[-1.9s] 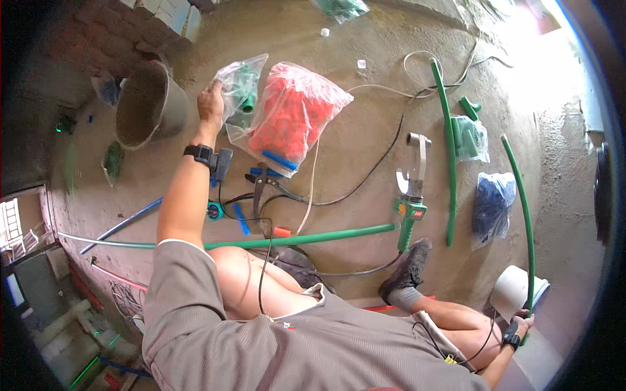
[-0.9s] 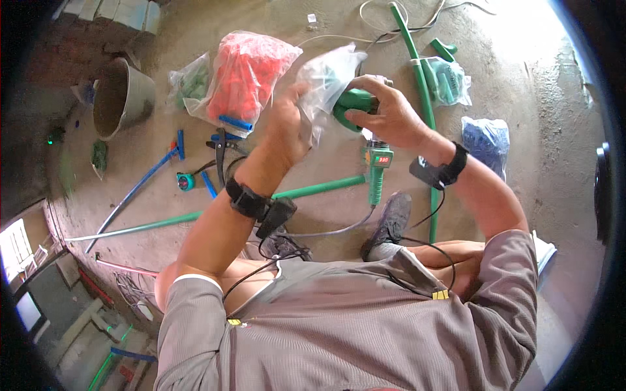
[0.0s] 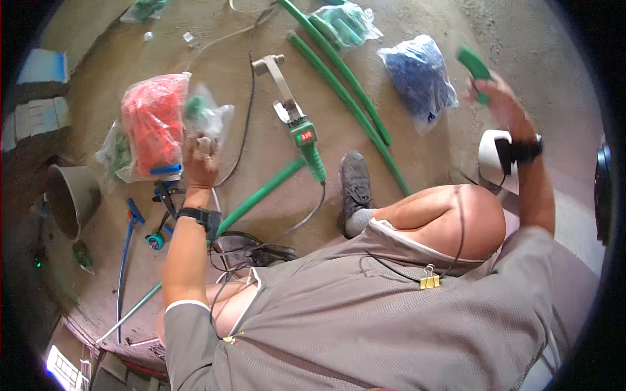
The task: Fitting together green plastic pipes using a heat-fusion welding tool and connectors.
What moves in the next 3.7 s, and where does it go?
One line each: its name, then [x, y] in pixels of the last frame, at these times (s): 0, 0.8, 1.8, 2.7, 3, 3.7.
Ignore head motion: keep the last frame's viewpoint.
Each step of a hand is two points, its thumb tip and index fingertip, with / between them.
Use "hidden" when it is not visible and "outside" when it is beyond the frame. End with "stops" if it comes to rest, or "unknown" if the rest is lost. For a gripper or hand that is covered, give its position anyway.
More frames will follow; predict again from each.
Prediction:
clear plastic bag: [207, 117] [171, 144] [197, 119] stops
green elbow connector: [475, 68] [387, 121] [327, 51] [305, 64] [317, 68] [344, 115]
green elbow connector: [196, 106] [229, 139] stops
green plastic pipe: [340, 64] [340, 64] [152, 171] [160, 162] [166, 167] [191, 223]
green heat-fusion welding tool: [298, 125] [298, 125] [298, 125] [298, 125] [305, 137] [313, 163]
left hand: [212, 140]/[206, 145] [168, 157]/[150, 163] [203, 113]/[197, 100] [240, 92]/[235, 87] [243, 102]/[234, 98] [255, 180]/[245, 158]
right hand: [479, 81]/[468, 78] [381, 133]/[387, 121] [316, 44]/[315, 51] [296, 59]/[296, 69] [308, 68]/[305, 70] [340, 129]/[332, 116]

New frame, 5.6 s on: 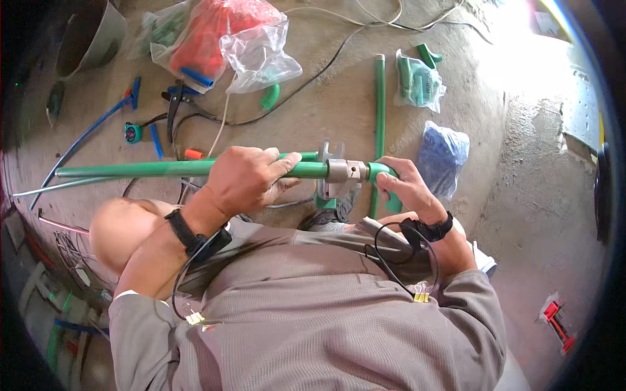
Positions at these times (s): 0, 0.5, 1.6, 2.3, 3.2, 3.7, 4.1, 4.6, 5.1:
green elbow connector: [385, 177] [384, 178] [374, 186] [379, 189] [381, 184] [381, 183] [380, 181] [381, 185] [385, 186]
green plastic pipe: [191, 169] [195, 165] [197, 167] [200, 166] [202, 160] [202, 162] [202, 159] [197, 166] [199, 169]
left hand: [289, 182]/[297, 154] [293, 182]/[298, 156] [284, 190]/[251, 177] [291, 194]/[253, 175] [293, 185]/[261, 169] [294, 186]/[264, 170] [298, 184]/[262, 169] [294, 186]/[257, 174] [299, 192]/[260, 176]
right hand: [376, 175]/[374, 181] [377, 179]/[370, 182] [365, 197]/[363, 185] [366, 193]/[363, 195] [369, 192]/[370, 190] [368, 192]/[369, 188] [367, 191]/[370, 180] [374, 196]/[370, 184] [381, 198]/[376, 189]

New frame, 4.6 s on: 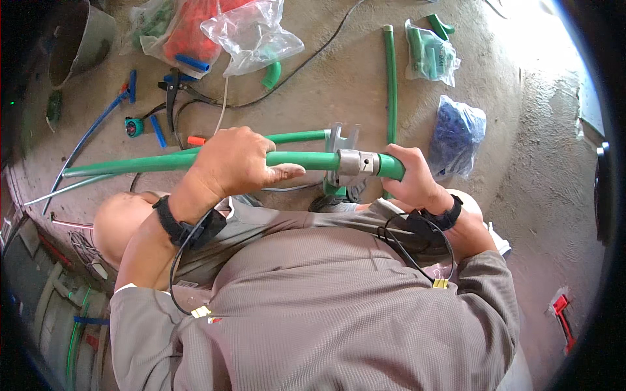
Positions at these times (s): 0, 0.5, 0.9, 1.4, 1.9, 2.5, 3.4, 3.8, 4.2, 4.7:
green elbow connector: [393, 168] [398, 169] [394, 167] [377, 165] [378, 166] [393, 162] [388, 165] [382, 163] [383, 157] [419, 131]
green plastic pipe: [196, 159] [198, 162] [198, 160] [206, 160] [200, 162] [192, 159] [201, 157] [203, 160] [196, 160] [186, 147]
green heat-fusion welding tool: [342, 173] [346, 175] [346, 172] [344, 173] [345, 173] [343, 172] [345, 173] [347, 171] [344, 168] [338, 154]
left hand: [299, 173]/[260, 161] [305, 179]/[263, 163] [298, 177]/[260, 160] [296, 172]/[270, 158] [295, 172]/[270, 160] [304, 170]/[274, 158] [301, 172]/[278, 153] [299, 169]/[277, 154] [298, 167]/[268, 157] [292, 136]/[258, 129]
right hand: [386, 180]/[382, 167] [394, 183]/[388, 173] [389, 179]/[383, 168] [377, 180]/[368, 167] [376, 178]/[371, 167] [381, 173]/[381, 162] [381, 173]/[377, 162] [375, 173]/[374, 162] [380, 171]/[376, 157] [409, 139]/[413, 139]

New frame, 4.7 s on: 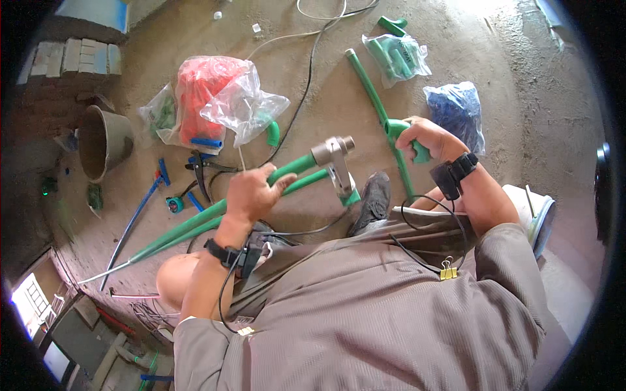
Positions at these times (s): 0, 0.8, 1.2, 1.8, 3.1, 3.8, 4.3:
green elbow connector: [403, 132] [353, 184] [354, 190] [350, 185] [274, 231] [275, 232] [289, 247]
green plastic pipe: [217, 209] [203, 151] [215, 125] [220, 120] [181, 296] [186, 292] [192, 293]
green heat-fusion welding tool: [342, 181] [351, 130] [354, 135] [357, 137] [352, 129] stops
left hand: [296, 179]/[270, 181] [293, 86]/[276, 106] [304, 83]/[282, 99] [302, 91]/[283, 90] [210, 275]/[212, 271] [220, 276]/[214, 272] [240, 285]/[221, 266]
right hand: [397, 143]/[401, 142] [351, 191]/[346, 179] [354, 196]/[348, 183] [348, 192]/[347, 180] [264, 246]/[268, 224] [265, 253]/[269, 225] [289, 271]/[274, 239]

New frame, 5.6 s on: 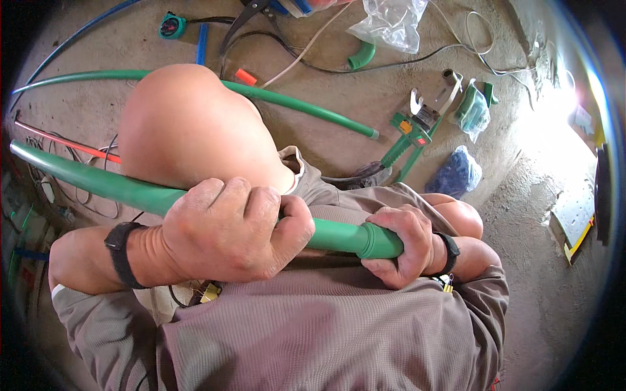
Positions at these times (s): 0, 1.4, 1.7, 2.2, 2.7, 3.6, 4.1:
green elbow connector: [383, 242] [421, 239] [421, 235] [423, 238] [424, 233] [358, 103] [357, 107]
green plastic pipe: [191, 207] [312, 222] [315, 217] [321, 220] [314, 215] [230, 64] [226, 67]
left hand: [267, 216]/[275, 202] [236, 214]/[207, 198] [224, 208]/[217, 178] [238, 205]/[238, 183] [245, 201]/[220, 186] [167, 68]/[173, 58] [176, 70]/[180, 57]
right hand: [361, 262]/[371, 222] [422, 219]/[406, 230] [426, 224]/[401, 225] [430, 235]/[403, 227] [431, 231]/[405, 222] [356, 110]/[357, 92] [357, 115]/[361, 95]

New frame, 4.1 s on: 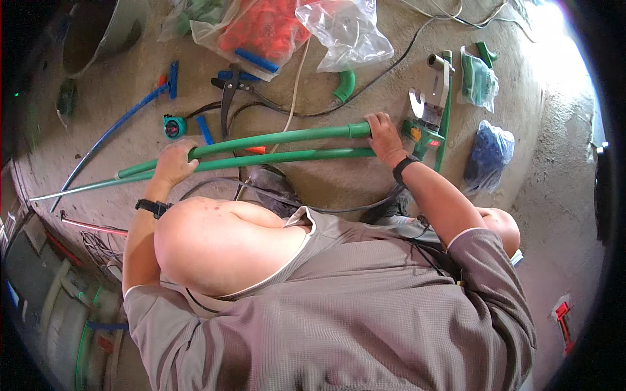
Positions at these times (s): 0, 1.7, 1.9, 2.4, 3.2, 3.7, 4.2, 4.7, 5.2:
green elbow connector: [366, 130] [459, 184] [457, 190] [458, 193] [479, 236] [460, 231] [452, 245] [453, 235] [451, 234]
green plastic pipe: [235, 145] [323, 249] [323, 255] [328, 251] [340, 274] [325, 266] [302, 277] [279, 267] [332, 268]
left hand: [195, 161]/[193, 148] [251, 272]/[227, 268] [258, 273]/[231, 270] [265, 267]/[239, 257] [253, 275]/[228, 268] [296, 277]/[256, 264] [296, 281]/[259, 276] [296, 275]/[257, 263] [270, 278]/[211, 281]
right hand: [370, 137]/[365, 118] [474, 154]/[456, 154] [474, 158]/[460, 167] [476, 168]/[462, 176] [494, 223]/[453, 220] [455, 207]/[434, 225] [438, 231]/[426, 241] [446, 252]/[436, 232] [440, 254]/[434, 227]

